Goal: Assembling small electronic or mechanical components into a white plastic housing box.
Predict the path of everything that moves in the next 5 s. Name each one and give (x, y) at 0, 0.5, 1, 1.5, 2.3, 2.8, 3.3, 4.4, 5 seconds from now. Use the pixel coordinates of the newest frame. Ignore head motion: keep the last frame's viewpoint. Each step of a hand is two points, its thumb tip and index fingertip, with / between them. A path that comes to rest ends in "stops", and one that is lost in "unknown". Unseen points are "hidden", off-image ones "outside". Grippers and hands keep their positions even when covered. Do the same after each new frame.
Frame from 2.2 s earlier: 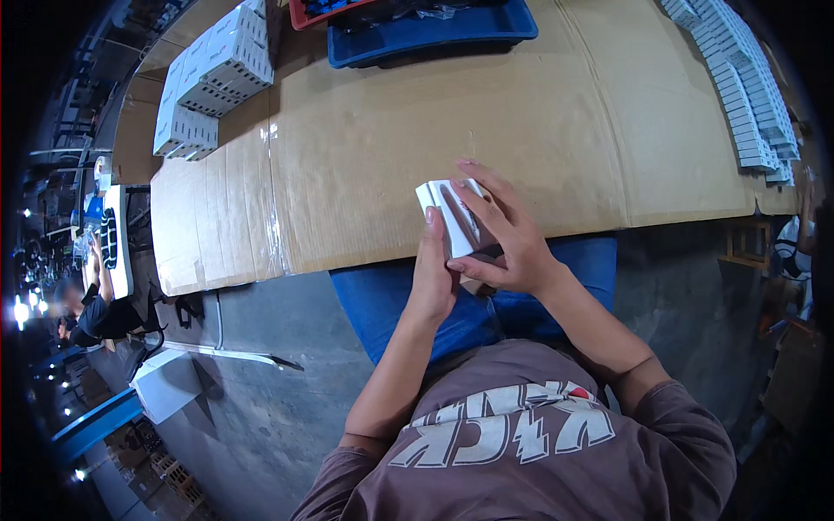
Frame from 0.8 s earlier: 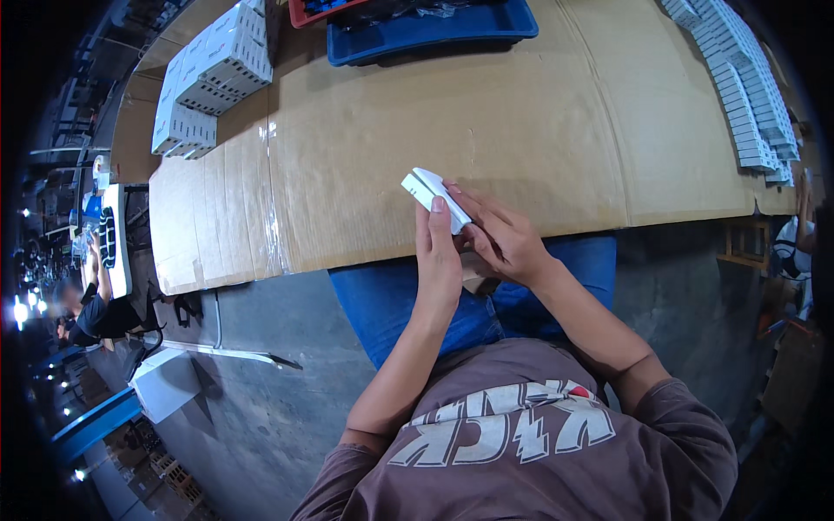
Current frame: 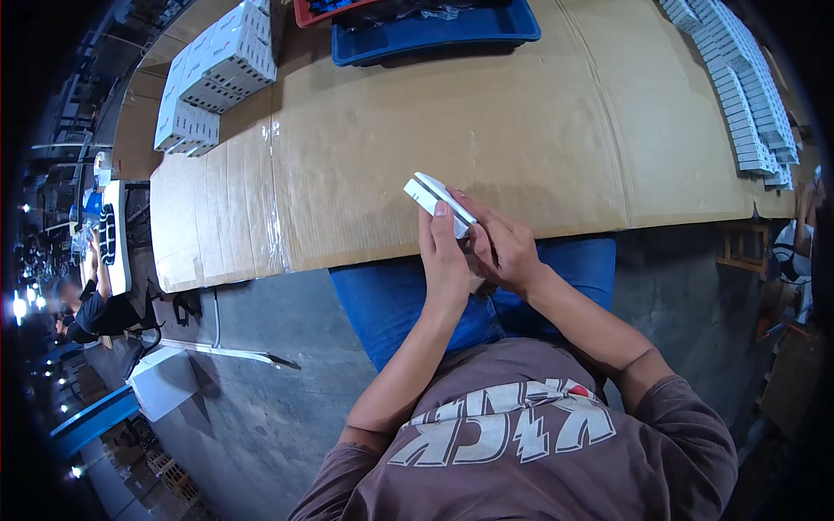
white plastic housing base: (431, 202) (454, 205) (432, 201) (425, 216) (455, 218) (448, 228) (453, 208) (472, 190) (435, 200)
white square housing lid: (446, 199) (464, 197) (446, 200) (443, 211) (440, 221) (435, 230) (438, 211) (486, 185) (451, 196)
left hand: (433, 204)/(451, 194) (473, 246)/(420, 165) (417, 210)/(418, 169) (413, 223)/(415, 176) (485, 250)/(428, 175) (460, 252)/(435, 192) (476, 244)/(420, 176) (481, 215)/(459, 179) (436, 196)/(448, 185)
right hand: (473, 228)/(461, 195) (474, 200)/(458, 190) (455, 243)/(452, 195) (460, 243)/(451, 200) (463, 207)/(445, 199) (467, 222)/(443, 205) (480, 202)/(443, 207) (525, 212)/(480, 167) (475, 235)/(462, 188)

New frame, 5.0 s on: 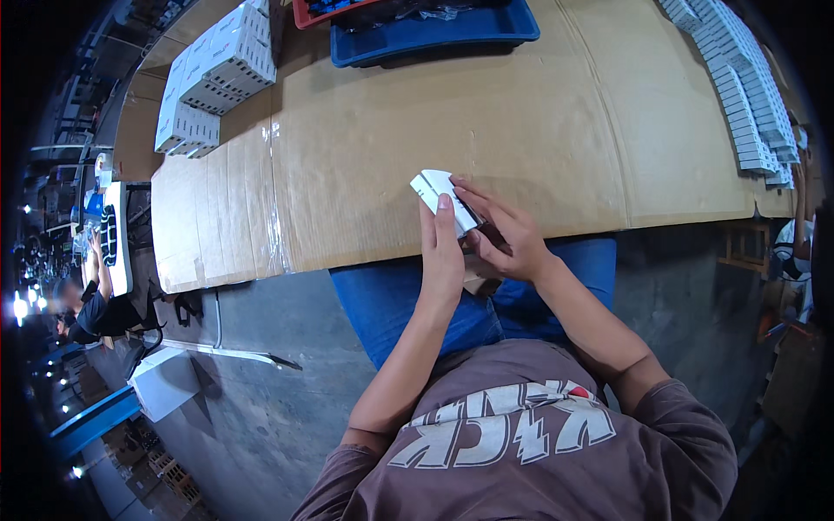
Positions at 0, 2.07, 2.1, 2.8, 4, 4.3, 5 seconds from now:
white plastic housing base: (434, 201) (445, 193) (445, 191) (431, 213) (456, 221) (456, 221) (443, 202)
white square housing lid: (450, 197) (455, 196) (455, 195) (444, 212) (445, 220) (444, 224) (456, 201)
left hand: (435, 197)/(447, 185) (443, 195)/(429, 158) (439, 194)/(429, 157) (416, 203)/(415, 161) (486, 248)/(434, 173) (472, 248)/(442, 187) (470, 239)/(412, 175)
right hand: (475, 235)/(461, 188) (461, 227)/(458, 186) (460, 230)/(459, 184) (473, 211)/(449, 186) (467, 211)/(454, 196) (466, 225)/(453, 197) (472, 217)/(455, 186)

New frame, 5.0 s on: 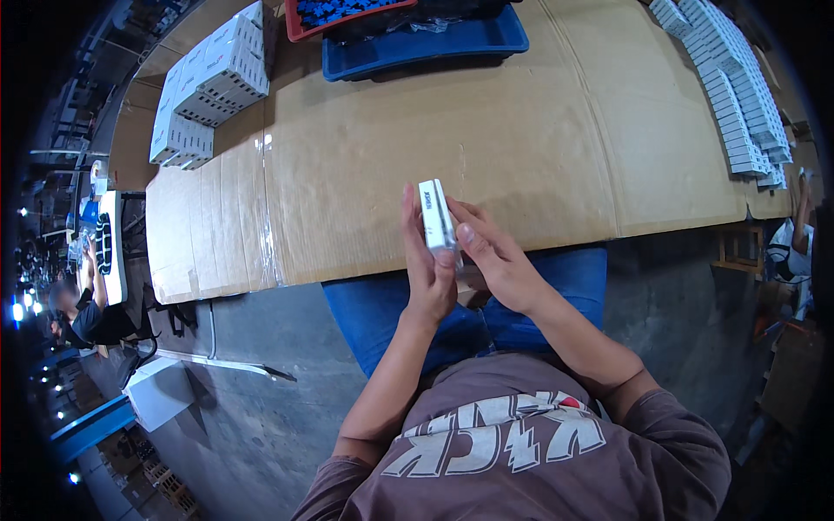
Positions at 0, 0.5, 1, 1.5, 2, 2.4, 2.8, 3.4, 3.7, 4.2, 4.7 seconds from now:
white plastic housing base: (433, 216) (453, 243) (458, 242) (468, 238) (434, 208) (419, 201) (412, 167) stops
white square housing lid: (446, 215) (471, 242) (479, 237) (526, 201) (499, 168) (490, 195) (486, 161) stops
small clear plastic bag: hidden hidden hidden hidden hidden hidden hidden (429, 29) (426, 28) (467, 157) (457, 203)
left hand: (460, 253)/(402, 189) (428, 221)/(467, 210) (430, 217)/(472, 210) (428, 216)/(476, 208) (409, 213)/(413, 181) (411, 240)/(414, 211) (437, 218)/(424, 182) (435, 220)/(412, 191) (436, 219)/(414, 192) (431, 196)/(422, 177) (420, 197)/(436, 207)
right hand: (462, 231)/(445, 200) (456, 287)/(451, 209) (468, 281)/(465, 210) (558, 220)/(512, 165) (507, 179)/(519, 159) (500, 234)/(500, 212) (497, 198)/(494, 175) (440, 39)/(442, 30) (444, 32)/(449, 32) (491, 141)/(490, 147) (491, 177)/(484, 176)

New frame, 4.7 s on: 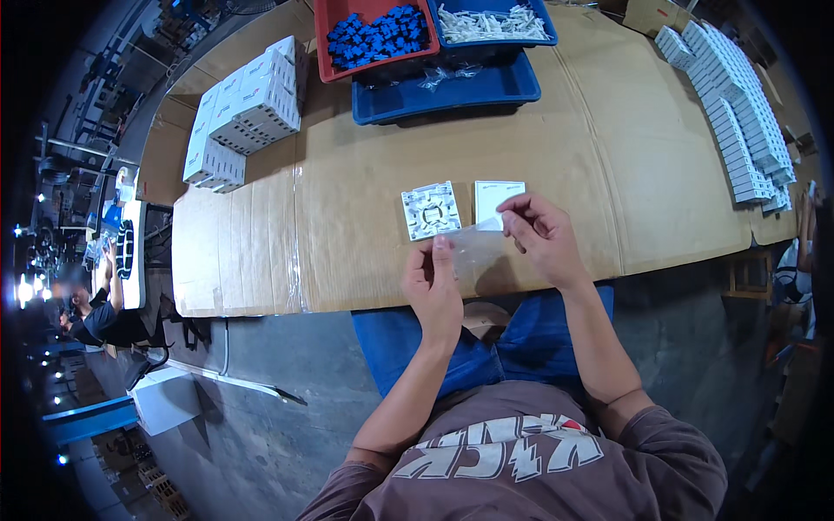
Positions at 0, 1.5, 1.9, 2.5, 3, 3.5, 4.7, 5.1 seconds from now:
small clear plastic bag: (472, 245) (476, 241) (461, 233) (468, 233) (459, 239) (460, 251) (456, 268) (458, 259)
left hand: (438, 239)/(453, 248) (449, 248)/(453, 247) (458, 247)/(463, 244) (468, 257)/(459, 259) (449, 243)/(462, 249) (434, 240)/(445, 231) (476, 280)/(465, 241) (460, 261)/(466, 247)
right hand: (503, 222)/(496, 221) (504, 218)/(505, 202) (475, 248)/(472, 236) (481, 240)/(478, 229) (489, 239)/(483, 229) (469, 254)/(467, 250) (478, 252)/(468, 251) (476, 270)/(469, 265)

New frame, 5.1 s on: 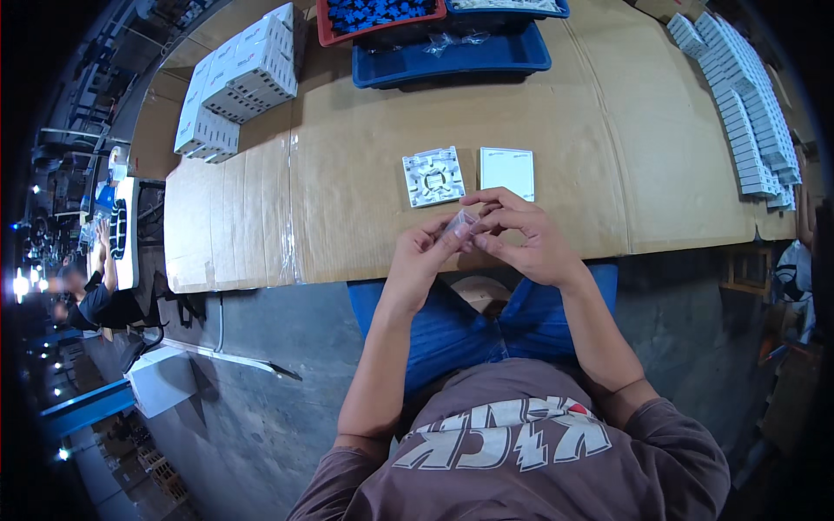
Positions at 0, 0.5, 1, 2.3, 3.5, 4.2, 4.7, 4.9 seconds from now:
small clear plastic bag: (461, 228) (471, 256) (474, 264) (480, 255) (478, 202) (481, 188) (488, 169) (496, 162)
small white plastic component: hidden hidden hidden outside outside (490, 139) (482, 131) hidden
left hand: (464, 231)/(470, 216) (459, 227)/(481, 237) (463, 236)/(486, 248) (459, 222)/(501, 238) (455, 170)/(500, 189) (453, 152)/(499, 167) (465, 137)/(500, 144) (469, 134)/(499, 140)
right hand: (481, 240)/(474, 235) (476, 231)/(471, 237) (491, 241)/(462, 262) outside outside (503, 136)/(500, 127) (503, 134)/(489, 143) (488, 126)/(484, 145)

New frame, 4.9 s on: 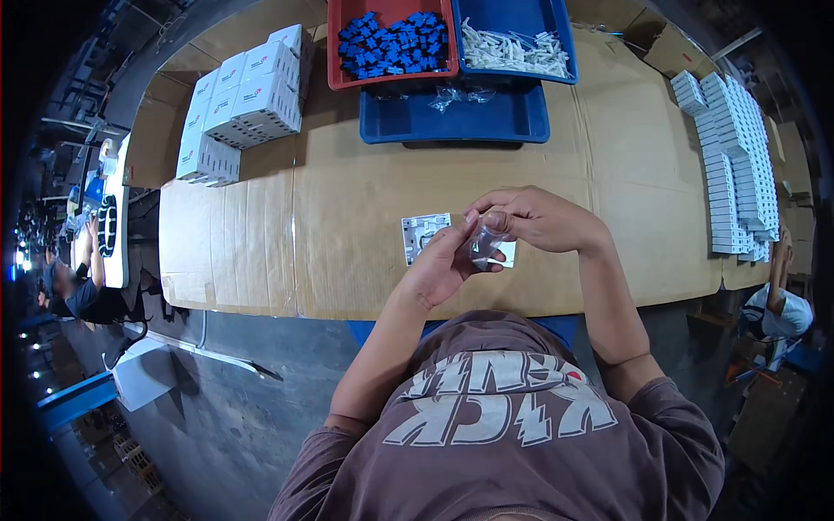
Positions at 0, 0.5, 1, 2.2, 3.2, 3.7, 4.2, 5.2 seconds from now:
small clear plastic bag: (486, 244) (480, 234) (477, 237) (455, 249) (453, 260) (469, 252) stops
small white plastic component: hidden hidden hidden (533, 61) (540, 35) (497, 205) (478, 221) hidden
left hand: (466, 213)/(491, 216) (467, 209)/(489, 214) (466, 211)/(486, 216) (434, 221)/(472, 231) (435, 232)/(471, 235) (455, 221)/(488, 232) (468, 224)/(492, 237) (459, 228)/(480, 238)
right hand: (485, 218)/(478, 227) (476, 212)/(473, 224) (471, 217)/(472, 225) (528, 66)/(524, 61) (554, 39)/(550, 35) (504, 202)/(502, 193) (490, 234)/(484, 227) (466, 237)/(465, 251)

